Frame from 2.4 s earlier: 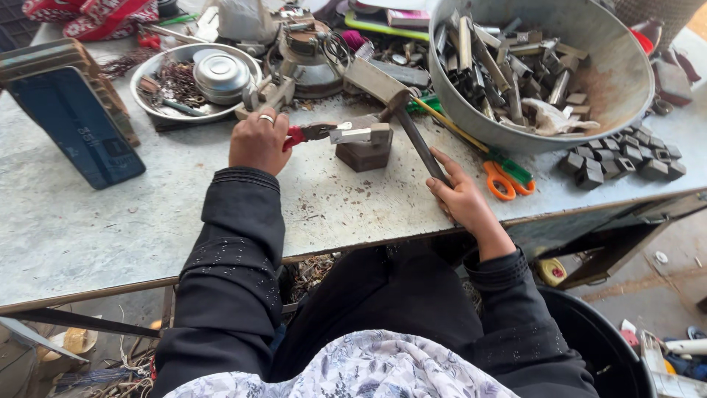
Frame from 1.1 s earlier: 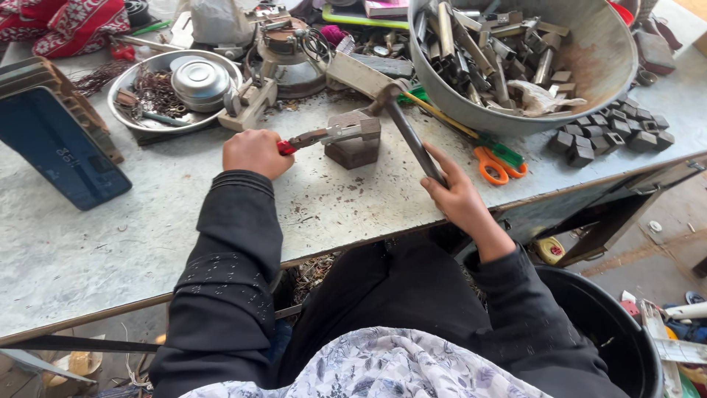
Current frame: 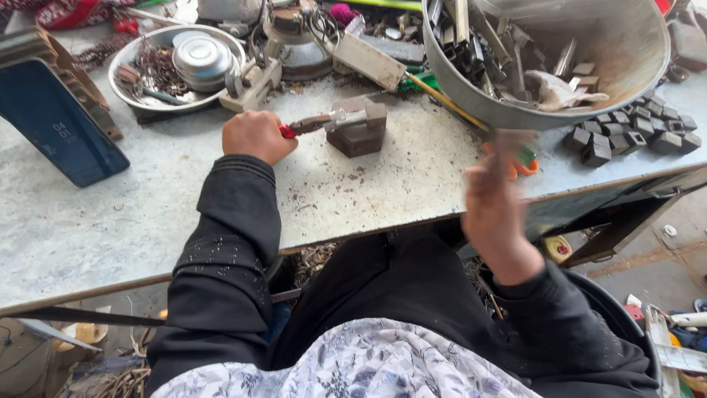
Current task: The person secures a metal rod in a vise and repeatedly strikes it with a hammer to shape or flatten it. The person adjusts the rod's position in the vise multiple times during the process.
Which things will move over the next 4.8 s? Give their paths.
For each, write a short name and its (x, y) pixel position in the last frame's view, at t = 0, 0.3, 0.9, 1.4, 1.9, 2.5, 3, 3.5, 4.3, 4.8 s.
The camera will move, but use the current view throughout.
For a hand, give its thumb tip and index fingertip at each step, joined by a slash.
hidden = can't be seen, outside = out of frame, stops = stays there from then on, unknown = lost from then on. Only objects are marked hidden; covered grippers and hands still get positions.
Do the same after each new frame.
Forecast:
claw hammer with dark handle: (503, 155) (468, 65) (544, 59) (431, 94) (435, 128) (426, 139) (428, 140) (424, 140) (429, 148) (429, 148)
silver metal bar with dark block end: (357, 116) (354, 114) (356, 113) (355, 103) (358, 109) (351, 104) (353, 103) (358, 103) (342, 93) (343, 92)
left hand: (294, 140)/(277, 134) (293, 136)/(275, 133) (293, 136)/(276, 133) (295, 136)/(276, 133) (301, 141)/(280, 138) (308, 140)/(282, 135) (307, 144)/(288, 131) (306, 145)/(295, 128) (294, 139)/(285, 124) (289, 138)/(274, 126)
right hand: (448, 184)/(450, 159) (490, 161)/(495, 113) (497, 159)/(513, 113) (440, 165)/(449, 121) (432, 166)/(428, 153) (426, 172)/(421, 159) (427, 169)/(430, 152) (425, 171)/(428, 150) outside outside

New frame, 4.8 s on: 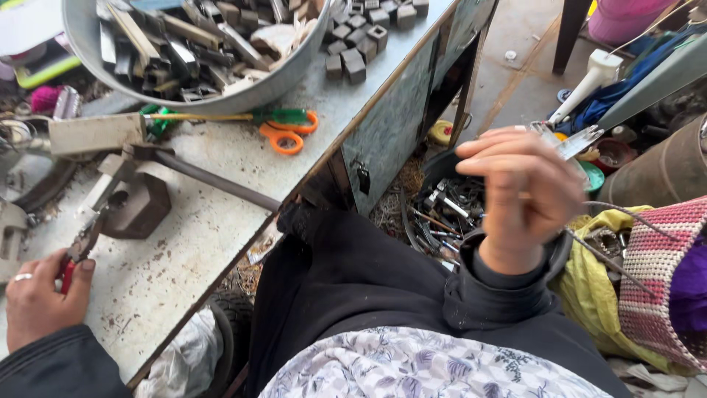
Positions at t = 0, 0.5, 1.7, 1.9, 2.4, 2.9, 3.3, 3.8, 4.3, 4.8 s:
right hand: (501, 174)/(476, 171) (430, 180)/(428, 185) (251, 175)/(248, 169) (245, 173)/(243, 168) (253, 176)/(253, 171) (251, 177)/(253, 172) (252, 175)/(253, 171) (253, 176)/(255, 171) stops

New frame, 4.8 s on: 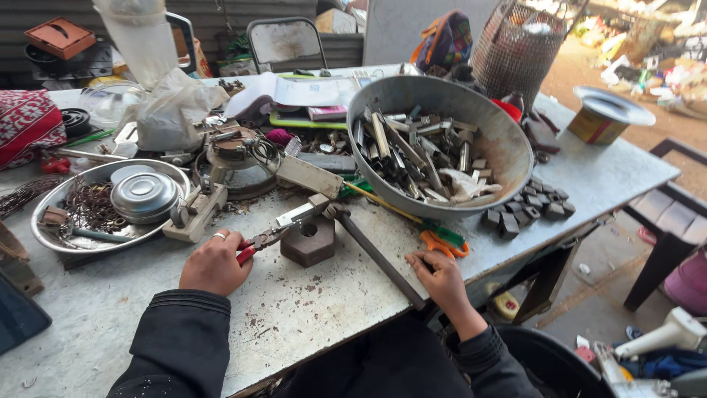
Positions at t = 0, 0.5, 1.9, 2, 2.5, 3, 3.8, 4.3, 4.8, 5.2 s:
left hand: (252, 254)/(241, 245) (249, 251)/(238, 249) (249, 254)/(238, 248) (250, 254)/(238, 248) (250, 254)/(238, 249) (249, 254)/(237, 249) (241, 250)/(230, 247) (239, 253)/(229, 248) stops

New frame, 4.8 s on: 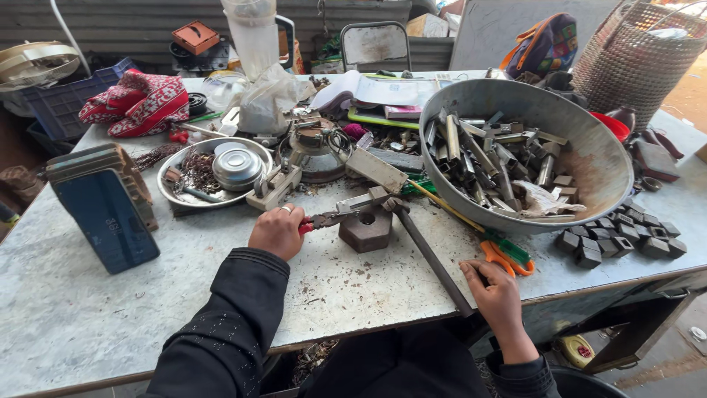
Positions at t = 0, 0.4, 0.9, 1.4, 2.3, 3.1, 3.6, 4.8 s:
claw hammer with dark handle: (429, 255) (429, 255) (429, 255) (429, 255) (430, 236) (428, 235) (420, 239) (411, 243)
right hand: (463, 268)/(465, 262) (463, 268)/(465, 263) (462, 269)/(464, 262) (449, 273)/(459, 256) (459, 268)/(471, 248) (451, 257)/(463, 248) (436, 250)/(450, 242) (411, 242)/(419, 232)

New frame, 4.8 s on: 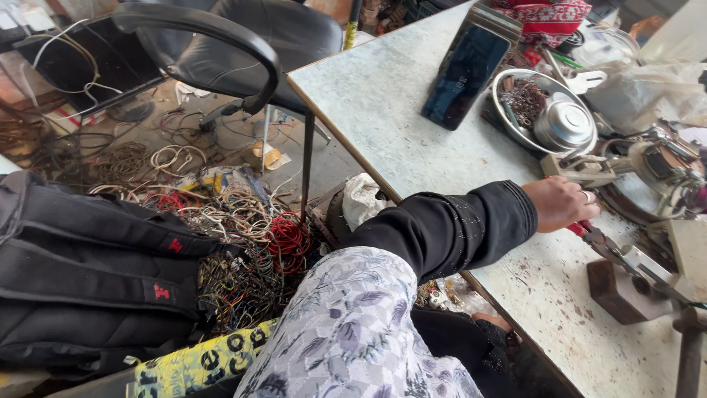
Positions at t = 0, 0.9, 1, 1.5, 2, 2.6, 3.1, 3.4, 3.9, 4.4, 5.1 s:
claw hammer with dark handle: (688, 370) outside outside outside outside outside outside outside outside outside outside
red-handled pliers: (587, 232) (606, 240) (608, 240) (610, 244) (614, 244) (600, 240) (582, 229) (584, 231) (588, 238) stops
silver metal bar with dark block end: (654, 272) (678, 287) (679, 288) (676, 287) (685, 294) (664, 290) (648, 276) (654, 275) (666, 284) (678, 289) (675, 286)
left hand: (582, 214)/(586, 209) (605, 220)/(613, 220) (607, 222)/(616, 220) (611, 221)/(616, 220) (611, 223)/(618, 222) (597, 219)/(601, 221) (573, 217)/(564, 210) (578, 227)/(569, 214) (589, 235)/(584, 225) stops
right hand: (655, 359)/(676, 363) outside outside outside outside outside outside outside outside outside outside

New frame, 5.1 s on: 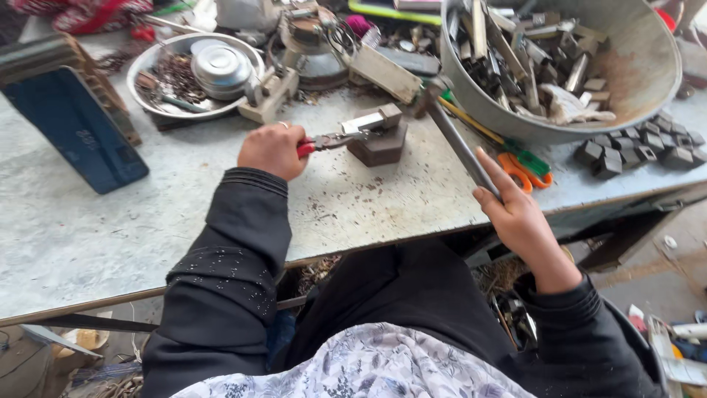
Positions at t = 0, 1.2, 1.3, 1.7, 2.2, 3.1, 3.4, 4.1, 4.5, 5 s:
claw hammer with dark handle: (460, 147) (576, 74) (455, 152) (561, 74) (453, 149) (453, 155) (457, 158) (435, 134) (427, 139) (460, 163)
red-handled pliers: (313, 145) (314, 147) (311, 142) (315, 144) (317, 138) (304, 129) (317, 121) (314, 135) stops
silver metal bar with dark block end: (371, 121) (371, 122) (369, 118) (372, 119) (368, 116) (359, 110) (375, 91) (365, 115) (369, 115) (371, 118)
left hand: (310, 145)/(300, 141) (322, 157)/(295, 159) (322, 155)/(293, 158) (322, 156)/(293, 158) (319, 140)/(302, 138) (308, 143)/(295, 119) (322, 138)/(307, 115) (301, 142)/(302, 137) stops
right hand: (478, 193)/(483, 152) (531, 160)/(575, 120) (459, 177)/(466, 136) (499, 164)/(532, 122) (469, 188)/(475, 157) (469, 196)/(473, 166) (473, 199)/(479, 169) (470, 184)/(471, 153) (458, 185)/(451, 167) (445, 193)/(443, 152)

